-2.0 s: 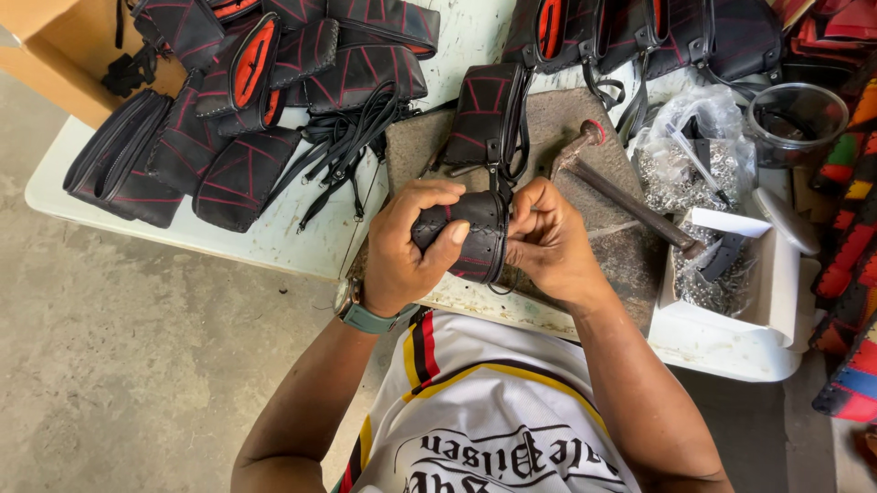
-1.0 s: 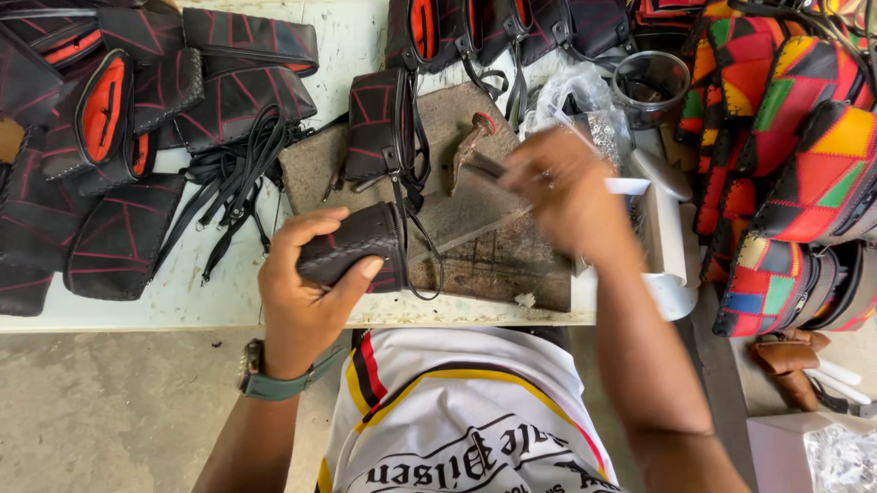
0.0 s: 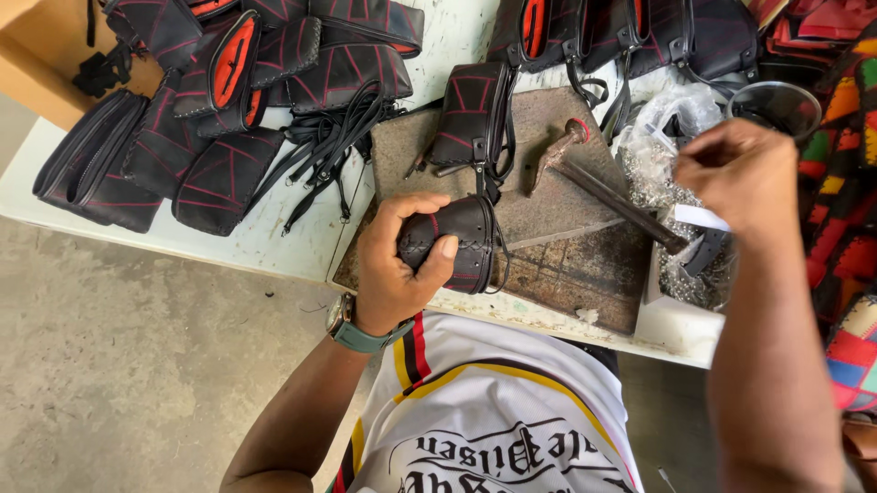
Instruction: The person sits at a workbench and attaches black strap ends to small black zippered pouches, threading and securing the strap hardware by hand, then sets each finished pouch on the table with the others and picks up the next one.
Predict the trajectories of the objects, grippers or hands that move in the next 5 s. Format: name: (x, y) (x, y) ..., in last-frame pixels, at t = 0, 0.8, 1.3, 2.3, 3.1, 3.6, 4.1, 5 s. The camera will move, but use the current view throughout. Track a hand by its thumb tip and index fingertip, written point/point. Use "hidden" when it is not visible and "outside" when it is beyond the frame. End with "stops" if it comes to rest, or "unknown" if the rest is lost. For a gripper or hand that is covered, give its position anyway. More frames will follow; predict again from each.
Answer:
black zippered pouch with red stitching: (449, 244) (451, 248) (450, 257) (598, 151) (594, 150) (596, 146) (572, 152) (593, 146)
black zippered pouch with wrist strap: (471, 115) (471, 115) (471, 115) (481, 107) outside (481, 24) stops
left hand: (450, 239)/(433, 205) (446, 240)/(434, 208) (450, 271)/(429, 242) (493, 147)/(448, 83) outside outside/(375, 27) (304, 179)/(294, 178) (317, 152)/(303, 146)
right hand: (675, 162)/(677, 158) (502, 243)/(506, 222) (489, 273)/(509, 251) (625, 210)/(634, 173) (609, 219)/(612, 181) (613, 216)/(622, 175) (599, 184)/(615, 160) (494, 174)/(493, 165)

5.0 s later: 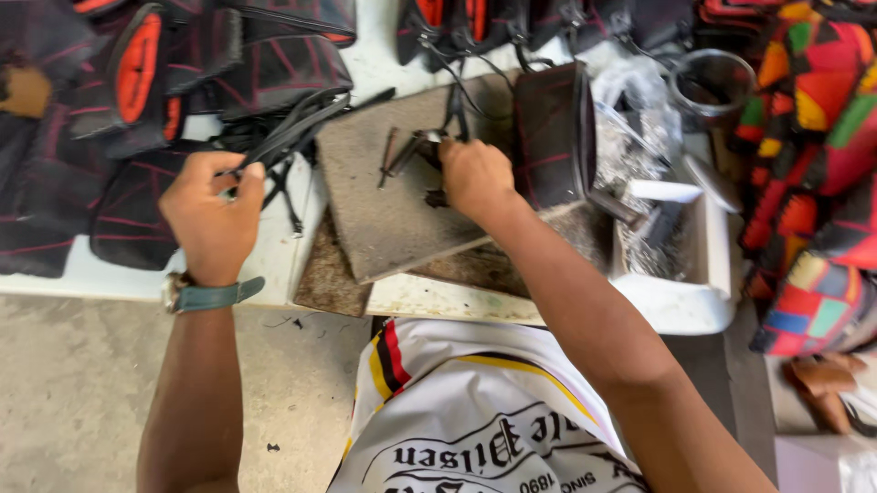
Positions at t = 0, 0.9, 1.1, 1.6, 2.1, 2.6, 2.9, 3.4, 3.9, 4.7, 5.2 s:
black wrist strap with metal ring: (274, 145) (349, 205) (348, 220) (441, 265) (453, 260) (478, 243) (488, 247) (468, 260) (485, 268) (486, 276) (490, 287)
small black leather tab: hidden hidden (424, 97) (476, 200) (482, 206) (486, 229) (495, 229) (480, 182) (504, 207) (526, 234) (510, 246)
left hand: (256, 165)/(239, 161) (324, 204)/(317, 195) (326, 210)/(317, 194) (442, 210)/(447, 201) (466, 224)/(462, 193) (475, 237)/(477, 229) (480, 239)/(485, 233) (485, 197)/(474, 192) (496, 223)/(490, 203) (482, 239)/(487, 215) (497, 258)/(505, 234)
right hand: (452, 167)/(450, 158) (450, 173)/(450, 159) (446, 107)/(430, 85) (501, 196)/(492, 187) (503, 216)/(493, 205) (492, 234)/(479, 225) (509, 225)/(496, 225) (491, 180)/(495, 178) (513, 226)/(518, 209) (514, 247)/(542, 208) (521, 262)/(525, 252)

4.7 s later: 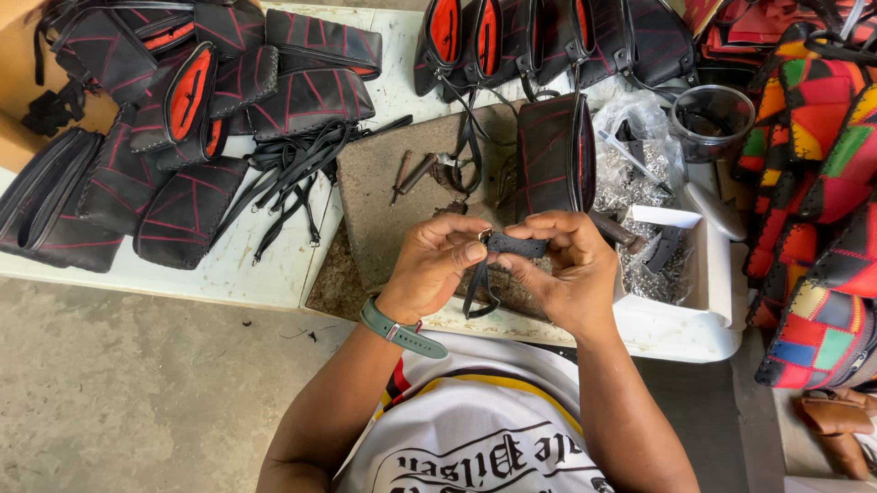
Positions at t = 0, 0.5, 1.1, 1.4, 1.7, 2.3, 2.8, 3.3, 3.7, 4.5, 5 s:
black wrist strap with metal ring: (478, 285) (481, 295) (461, 326) (475, 303) (470, 313) (476, 330) (458, 339) (488, 336) (504, 328) (502, 305) (497, 303)
small black leather tab: (517, 246) (502, 258) (501, 298) (526, 255) (529, 258) (515, 303) (535, 310) (526, 294) (511, 288) (515, 278) (517, 269)
left hand: (476, 250)/(483, 229) (490, 269)/(499, 248) (487, 308)/(493, 286) (496, 259)/(499, 242) (498, 263)/(500, 246) (498, 312)/(506, 290) (498, 322)/(500, 302) (514, 310)/(516, 293) (506, 304)/(508, 282) (503, 290)/(507, 266) (505, 283)/(508, 258)
right hand: (505, 259)/(531, 223) (511, 272)/(515, 264) (502, 303)/(513, 299) (508, 274)/(528, 242) (513, 269)/(525, 245) (525, 310)/(530, 301) (506, 312)/(520, 313) (524, 299)/(537, 297) (520, 298)/(521, 293) (530, 304)/(534, 289) (525, 287)/(550, 269)

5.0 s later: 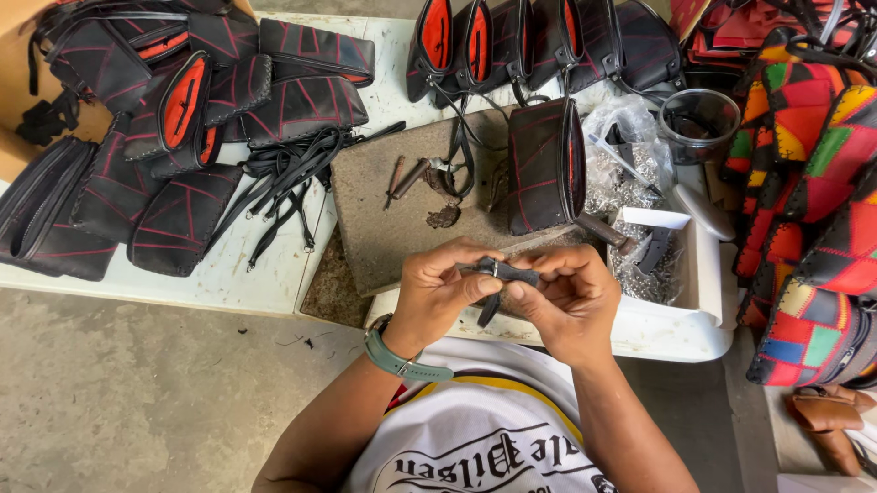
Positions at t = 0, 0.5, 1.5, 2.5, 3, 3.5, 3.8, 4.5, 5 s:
black zippered pouch with red stitching: (545, 166) (545, 166) (548, 154) (488, 202) (482, 201) (476, 202) (479, 212) (477, 211) (479, 199)
black wrist strap with metal ring: (489, 305) (512, 313) (594, 326) (519, 312) (523, 322) (517, 325) (513, 318) (480, 313) (462, 304)
small black leather tab: (508, 271) (499, 270) (645, 269) (508, 243) (505, 248) (506, 261) (503, 261) (473, 257) (473, 232)
left hand: (497, 285)/(500, 260) (502, 285)/(507, 263) (604, 221)/(583, 232) (497, 237)/(500, 239) (494, 247)/(484, 259) (504, 242)/(504, 246) (494, 252)/(500, 251) (470, 247)/(466, 249) (472, 214)/(469, 220)
right hand: (517, 289)/(541, 271) (523, 288)/(538, 274) (651, 277)/(647, 270) (521, 248)/(540, 251) (517, 253)/(537, 262) (514, 260)/(520, 267) (516, 255)/(530, 262) (655, 245)/(668, 250) (649, 262)/(651, 253)

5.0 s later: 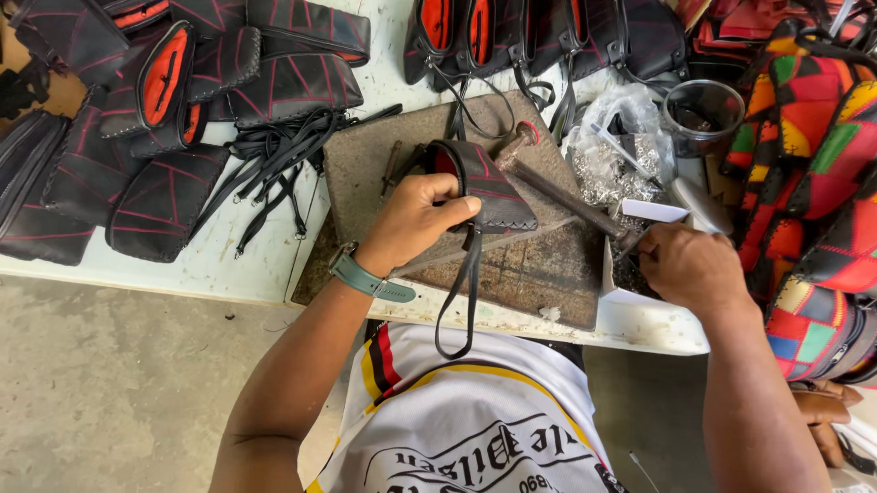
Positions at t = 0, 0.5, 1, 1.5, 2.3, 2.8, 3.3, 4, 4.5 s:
black zippered pouch with red stitching: (480, 189) (502, 181) (496, 184) (480, 177) (467, 216) (493, 225) (482, 230) (520, 208) (530, 211)
black wrist strap with metal ring: (460, 297) (491, 297) (537, 319) (535, 321) (555, 345) (509, 347) (465, 362) (495, 122) (510, 146)
small black leather tab: (473, 223) (495, 240) (532, 256) (537, 267) (542, 273) (512, 249) (484, 263) (509, 199) (523, 196)
left hand: (473, 204)/(469, 210) (494, 226)/(493, 228) (522, 250)/(521, 247) (532, 272)/(529, 260) (540, 292)/(527, 286) (489, 242)/(493, 254) (478, 243)/(485, 244) (494, 223)/(506, 201) (511, 227)/(515, 216)
right hand: (648, 256)/(650, 247) (659, 239)/(662, 233) (537, 258)/(575, 229) (539, 273)/(582, 250) (541, 286)/(543, 255) (535, 278)/(543, 250) (487, 316)/(496, 282) (531, 228)/(570, 184) (540, 201)/(552, 185)

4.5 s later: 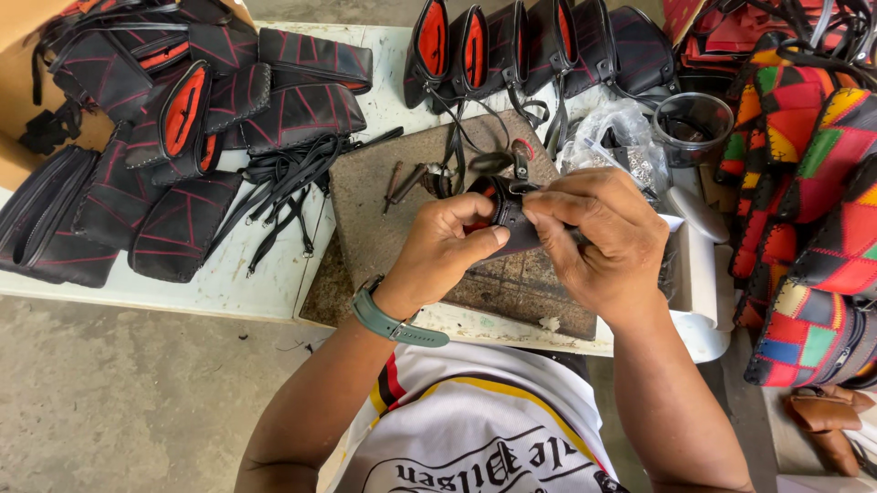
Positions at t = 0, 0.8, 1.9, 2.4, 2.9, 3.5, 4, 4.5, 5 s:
black wrist strap with metal ring: (496, 162) (479, 152) (469, 186) (464, 183) (460, 179) (462, 177) (485, 177) (493, 178) (504, 181)
small black leather tab: (511, 208) (516, 211) (485, 215) (502, 210) (491, 196) (490, 203) (523, 196) (526, 206) (524, 214)
left hand: (503, 238)/(507, 228) (508, 236)/(501, 245) (486, 234)/(476, 240) (496, 234)/(483, 237) (482, 220)/(485, 219) (484, 218)/(480, 221) (512, 216)/(516, 213) (511, 233)/(514, 228) (510, 232)/(505, 236)
right hand: (524, 211)/(534, 196) (519, 241)/(540, 221) (627, 236)/(634, 232) (647, 263)/(646, 260) (656, 268)/(655, 273) (646, 251)/(656, 247) (542, 237)/(549, 237) (530, 226)/(545, 233) (552, 230)/(564, 226)

